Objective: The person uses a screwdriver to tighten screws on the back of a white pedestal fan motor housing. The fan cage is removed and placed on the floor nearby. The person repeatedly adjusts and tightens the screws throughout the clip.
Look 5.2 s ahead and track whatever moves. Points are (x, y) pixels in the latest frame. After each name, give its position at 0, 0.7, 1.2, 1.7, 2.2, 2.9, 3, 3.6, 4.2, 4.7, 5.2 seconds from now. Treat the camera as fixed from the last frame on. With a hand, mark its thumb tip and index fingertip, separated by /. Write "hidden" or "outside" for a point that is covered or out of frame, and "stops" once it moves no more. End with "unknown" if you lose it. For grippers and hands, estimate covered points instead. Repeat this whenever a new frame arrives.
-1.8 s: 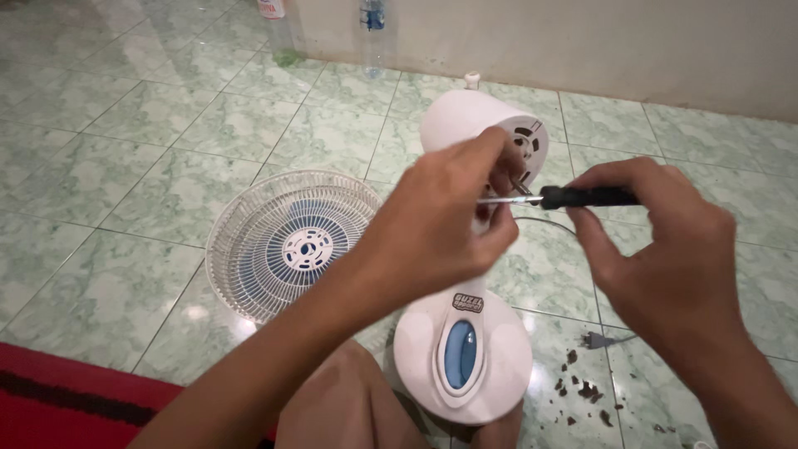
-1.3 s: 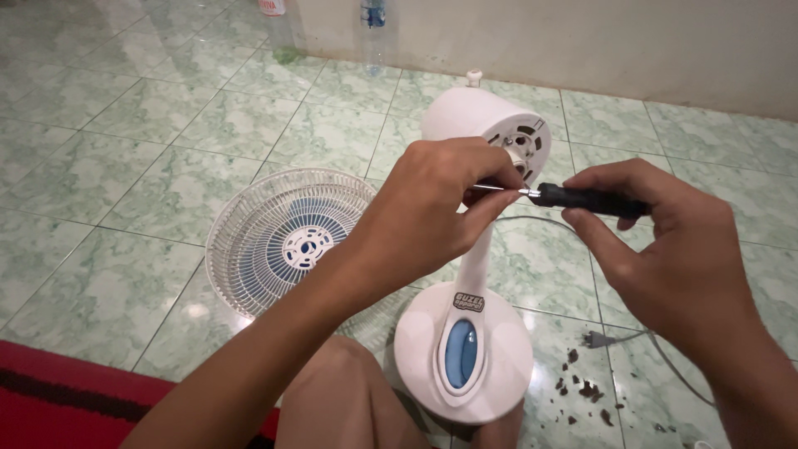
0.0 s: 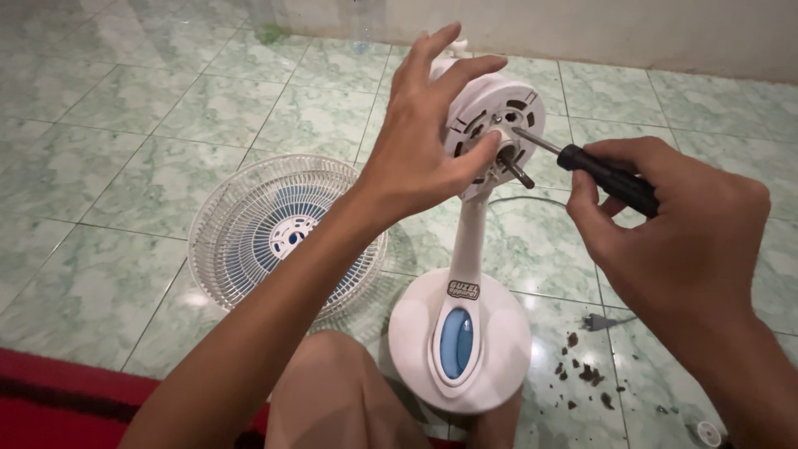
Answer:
black-handled screwdriver: (582, 161) (576, 157) (574, 157) (572, 155) (570, 154) (567, 154) (564, 154) (558, 155) (561, 149) (561, 156) (557, 150)
small metal screw: (515, 130) (509, 121) (506, 120) (504, 119) (502, 121) (500, 119) (500, 120) (494, 118) stops
left hand: (492, 140)/(497, 65) (498, 127)/(515, 78) (496, 122)/(516, 76) (492, 125)/(514, 80) (490, 124)/(512, 80) (485, 129)/(513, 80) (485, 129)/(513, 81) (483, 127)/(513, 81) (483, 126)/(513, 79) (485, 129)/(513, 83) (478, 128)/(500, 79)
right hand: (580, 174)/(593, 151) (574, 171)/(588, 152) (571, 169)/(587, 147) (571, 168)/(587, 144) (572, 170)/(585, 148) (563, 179)/(598, 140) (575, 181)/(603, 153) (566, 179)/(612, 197) (568, 177)/(618, 180) (574, 188)/(611, 160) (569, 174)/(593, 165)

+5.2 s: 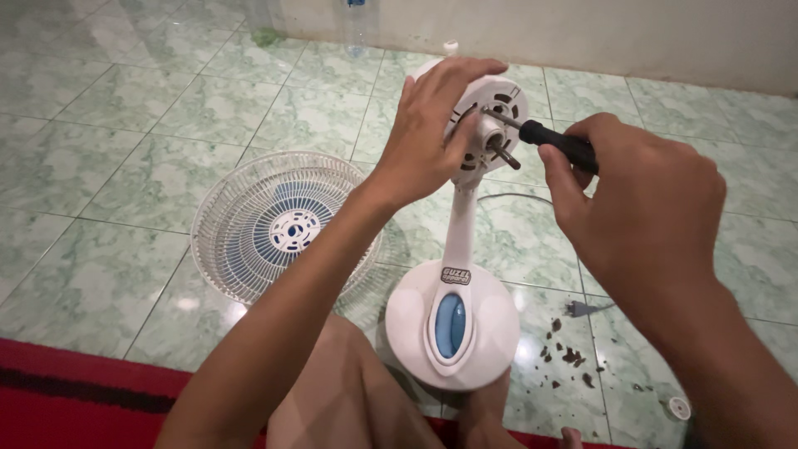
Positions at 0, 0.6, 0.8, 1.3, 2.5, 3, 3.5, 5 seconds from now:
white pedestal fan body: (460, 227) (455, 224) (456, 224) (464, 224) (469, 224) (468, 226) (468, 226) (476, 223)
left hand: (472, 120)/(492, 75) (492, 129)/(460, 47) (493, 126)/(456, 44) (485, 124)/(467, 51) (503, 128)/(508, 115) stops
right hand: (553, 157)/(573, 149) (562, 164)/(592, 140) (559, 165)/(586, 148) (547, 173)/(590, 134) (573, 180)/(611, 146) (577, 171)/(603, 162) (584, 177)/(619, 153) (591, 177)/(618, 144)

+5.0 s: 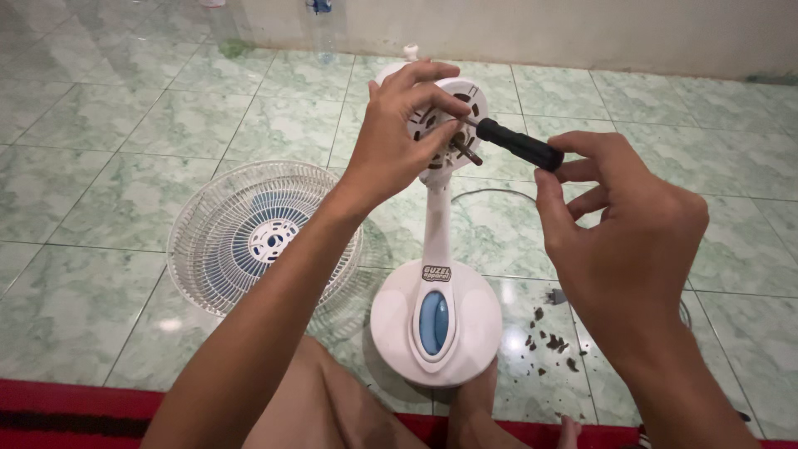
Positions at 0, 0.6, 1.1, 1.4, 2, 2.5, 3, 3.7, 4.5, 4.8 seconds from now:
left hand: (458, 129)/(462, 117) (457, 133)/(456, 116) (453, 130)/(457, 118) (459, 133)/(458, 115) (459, 130)/(462, 119) (464, 133)/(462, 122) (475, 143)/(473, 120) (497, 152)/(509, 132) (497, 150)/(505, 132) (496, 151)/(502, 133)
right hand: (540, 174)/(559, 143) (536, 165)/(562, 143) (539, 174)/(564, 153) (527, 168)/(558, 167) (533, 171)/(558, 146) (526, 177)/(564, 136) (534, 171)/(560, 150) (536, 173)/(557, 145) (537, 171)/(560, 145) (535, 170)/(559, 151)

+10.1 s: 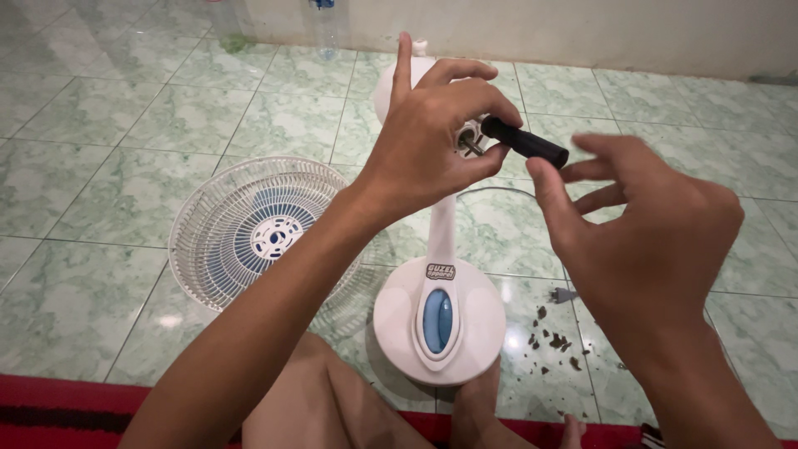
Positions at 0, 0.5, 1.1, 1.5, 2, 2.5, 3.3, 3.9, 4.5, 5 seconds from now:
left hand: (502, 147)/(509, 126) (504, 150)/(510, 118) (504, 149)/(513, 126) (509, 147)/(509, 124) (450, 139)/(413, 19) (441, 120)/(405, 43) stops
right hand: (542, 168)/(577, 146) (542, 163)/(568, 156) (544, 166)/(565, 146) (536, 176)/(566, 138) (532, 159)/(542, 128) (526, 156)/(543, 130) (506, 151)/(523, 141) (503, 158)/(515, 134) (521, 157)/(532, 139) (515, 151)/(525, 131)

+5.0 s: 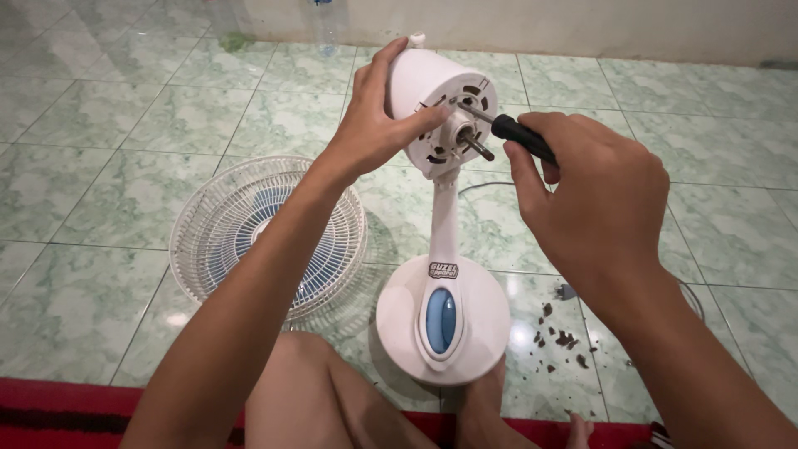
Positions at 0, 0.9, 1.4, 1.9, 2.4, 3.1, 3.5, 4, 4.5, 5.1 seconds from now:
black-handled screwdriver: (511, 130) (507, 127) (505, 128) (508, 127) (543, 128) (632, 164) (694, 272) (749, 380) (760, 419) (749, 422)
white pedestal fan body: (444, 221) (444, 220) (445, 220) (444, 219) (441, 211) (448, 193) (461, 198) (500, 205) stops
left hand: (442, 117)/(401, 38) (443, 115)/(401, 39) (443, 119)/(404, 39) (444, 120)/(404, 40) (449, 208)/(360, 137) (461, 173)/(441, 144) (470, 181)/(444, 146) (593, 348)/(577, 299) (662, 376)/(665, 351) (666, 368)/(668, 361)
right hand: (513, 149)/(523, 127) (508, 144)/(520, 125) (502, 141)/(515, 127) (502, 138)/(517, 122) (543, 141)/(560, 132) (635, 169)/(647, 159) (713, 283)/(724, 279) (743, 378)/(761, 381) (770, 424)/(771, 423) (770, 433)/(761, 433)

